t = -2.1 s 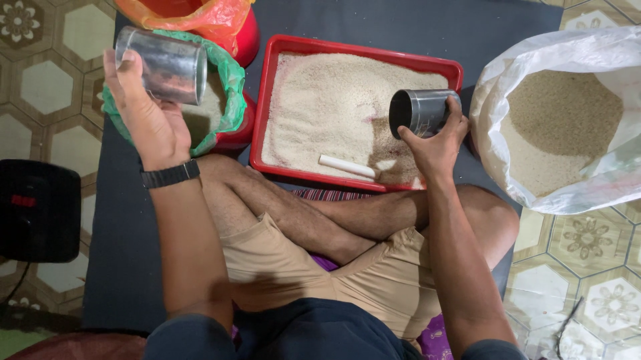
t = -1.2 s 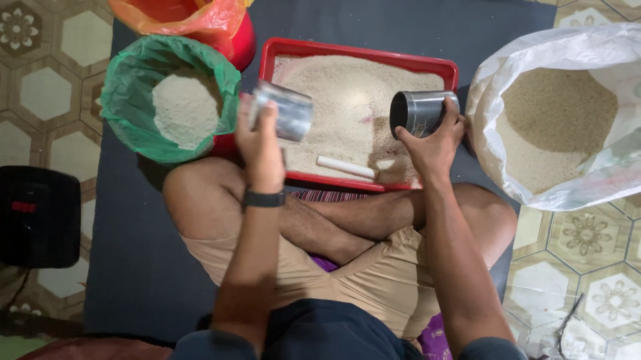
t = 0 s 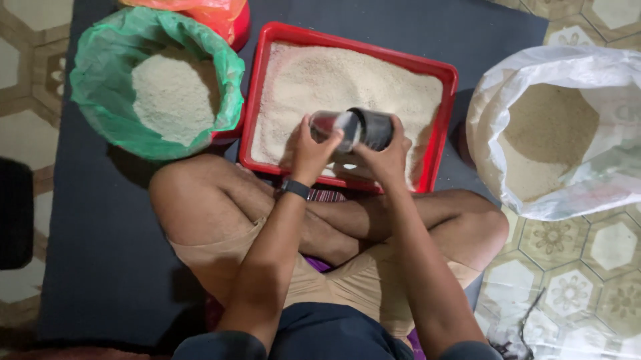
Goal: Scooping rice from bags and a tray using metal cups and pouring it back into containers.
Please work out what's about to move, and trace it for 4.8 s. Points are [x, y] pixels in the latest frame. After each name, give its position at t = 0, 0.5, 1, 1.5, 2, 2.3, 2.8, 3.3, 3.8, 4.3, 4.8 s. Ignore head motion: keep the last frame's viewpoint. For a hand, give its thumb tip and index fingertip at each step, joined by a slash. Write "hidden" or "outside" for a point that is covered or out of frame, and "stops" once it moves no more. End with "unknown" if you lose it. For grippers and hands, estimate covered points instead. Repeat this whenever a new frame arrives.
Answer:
small shiny steel cup: [332, 129] [290, 135] [306, 120] [343, 110] [361, 113] stops
large dark steel cup: [372, 129] [411, 92] [349, 117] [416, 98] [428, 88] [418, 85] [417, 78] [412, 80] [413, 75] [409, 75] [400, 78]
white leveling stick: [358, 172] [358, 172] [358, 172] [358, 172] [358, 172] [358, 172] [358, 172] [358, 172] [358, 172] [358, 172] [375, 177]
left hand: [346, 134]/[314, 116] [313, 145]/[263, 122] [325, 126]/[278, 115] [339, 112]/[335, 99] [344, 152]/[355, 119] [337, 156]/[341, 143] [333, 160]/[353, 122] [337, 159]/[352, 121] [334, 160]/[355, 123] [349, 159]/[344, 157] [353, 163]/[345, 169]
right hand: [349, 147]/[391, 114] [383, 112]/[422, 79] [330, 136]/[364, 98] [416, 114]/[449, 103] [410, 115]/[467, 72] [393, 114]/[449, 66] [395, 115]/[446, 59] [387, 115]/[435, 63] [389, 116]/[434, 61] [387, 116]/[427, 60] [387, 119]/[405, 69]

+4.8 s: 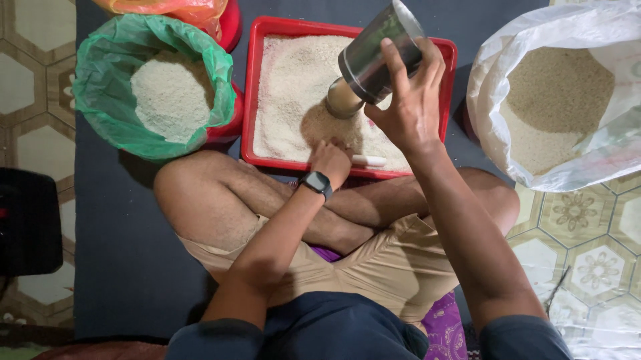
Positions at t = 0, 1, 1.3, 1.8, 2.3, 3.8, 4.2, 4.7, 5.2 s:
large dark steel cup: [382, 54] [393, 125] [380, 120] [395, 130] [348, 129] [387, 50] [402, 60] [418, 90] [423, 88]
white leveling stick: [365, 160] [271, 84] [279, 97] [292, 118] [292, 118] [300, 97] [302, 88] [338, 59] [343, 95]
left hand: [349, 150]/[343, 157] [269, 111]/[260, 88] [287, 123]/[292, 105] [303, 139]/[290, 137] [330, 117]/[338, 116] [300, 123]/[291, 101] [303, 115]/[296, 94] [320, 81]/[320, 61] [315, 107]/[326, 91]
right hand: [375, 99]/[383, 43] [370, 149]/[400, 107] [356, 147]/[391, 101] [363, 149]/[407, 115] [325, 148]/[369, 111] [373, 98]/[397, 31] [384, 102]/[406, 53] [392, 124]/[432, 74] [396, 116]/[438, 69]

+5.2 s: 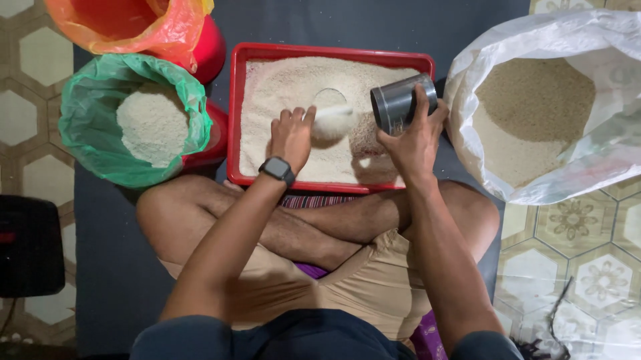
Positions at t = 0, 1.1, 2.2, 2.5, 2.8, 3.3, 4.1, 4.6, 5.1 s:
small shiny steel cup: [330, 112] [330, 109] [208, 80] [135, 91] [116, 96] [95, 93] [53, 99] [46, 97] [44, 104]
large dark steel cup: [404, 103] [396, 108] [392, 109] [384, 108] stops
white leveling stick: [332, 112] [318, 160] stops
left hand: [303, 125]/[313, 109] [337, 137]/[310, 95] [243, 89]/[161, 46] [163, 81]/[74, 58] [117, 81]/[56, 72] [70, 76]/[44, 67] [15, 107]/[45, 80] outside/[38, 76] outside/[36, 82]
right hand: [380, 132]/[417, 85] [375, 137]/[411, 92] [372, 135]/[401, 90] [364, 136]/[394, 91] stops

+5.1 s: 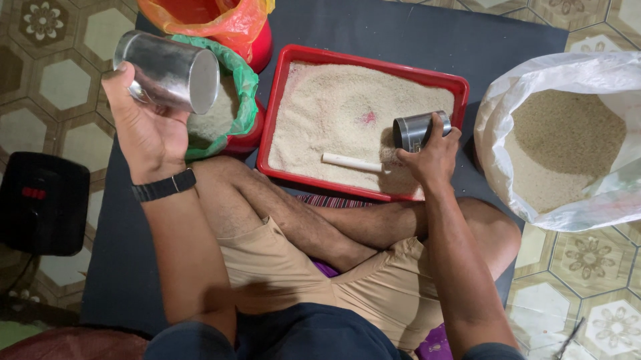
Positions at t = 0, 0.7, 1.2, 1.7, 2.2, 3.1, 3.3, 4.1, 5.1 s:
small shiny steel cup: [167, 72] [199, 91] [331, 124] [374, 136] stops
large dark steel cup: [421, 131] [421, 131] [417, 133] [409, 135] [437, 145] stops
left hand: [119, 76]/[144, 58] [173, 68]/[176, 71] [332, 110]/[329, 112] [320, 147]/[319, 144] [202, 173]/[191, 170] [252, 231]/[240, 257] [247, 228]/[240, 236] [239, 240]/[194, 261] [248, 239]/[208, 255]
right hand: [402, 154]/[433, 114] [395, 150]/[434, 116] [391, 154]/[430, 116] [402, 147]/[432, 119] [394, 164]/[416, 154] [467, 212]/[501, 218] [535, 230]/[569, 269] [390, 226]/[393, 219] outside

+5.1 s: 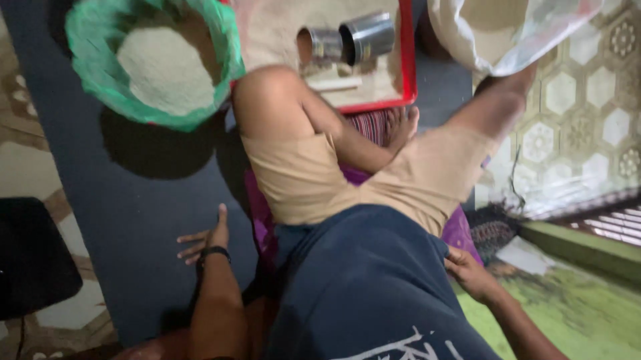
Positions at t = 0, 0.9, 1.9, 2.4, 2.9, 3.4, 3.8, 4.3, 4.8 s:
small shiny steel cup: [319, 46] [319, 46] [319, 46] [319, 46] [319, 46] [319, 46] [323, 64] [330, 60] [280, 83]
large dark steel cup: [367, 38] [367, 38] [367, 38] [367, 38] [367, 38] [367, 38] [357, 64] [367, 63] [327, 71]
red plastic tray of rice: [320, 35] [320, 35] [320, 35] [312, 59] [321, 62] [329, 63] stops
left hand: [220, 203]/[179, 241] [232, 218]/[184, 260] [193, 212]/[189, 208] [306, 140]/[299, 135] [306, 142]/[301, 136] [338, 95]/[313, 62] [336, 80]/[302, 47] [340, 74]/[299, 52] [297, 97]/[256, 67]
right hand: [437, 260]/[424, 247] [424, 214]/[423, 198] [377, 135]/[379, 128] [359, 132]/[364, 126] [358, 136]/[363, 129] [352, 96]/[384, 47] [344, 86]/[376, 46] [359, 81]/[394, 40] [315, 97]/[343, 52]

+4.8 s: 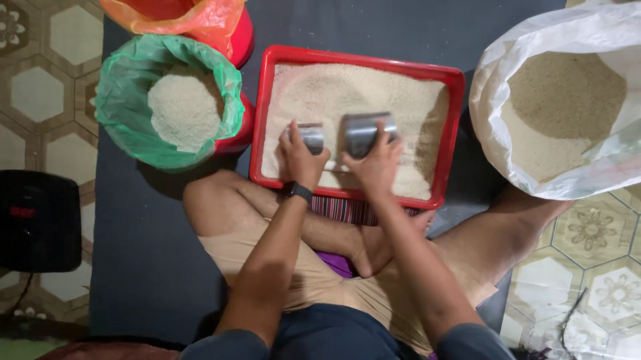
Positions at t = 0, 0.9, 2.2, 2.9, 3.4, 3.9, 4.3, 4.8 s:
small shiny steel cup: [306, 138] [301, 143] [371, 127] [371, 127] [371, 127] [371, 127] [373, 118] [358, 121]
large dark steel cup: [369, 134] [395, 99] [421, 130] [418, 138] [407, 144] [405, 149] [433, 132] [427, 135]
left hand: [326, 152]/[293, 120] [321, 158]/[287, 126] [355, 165]/[367, 144] [249, 324]/[255, 309] [244, 330]/[261, 309] [254, 310]/[248, 313] [380, 147]/[358, 101] [363, 141]/[354, 100]
right hand: [344, 156]/[379, 121] [370, 123]/[403, 85] [425, 149]/[455, 126] [428, 167]/[451, 131] [419, 168]/[441, 133] [418, 175]/[440, 138] [440, 151]/[468, 127] [433, 153]/[465, 129]

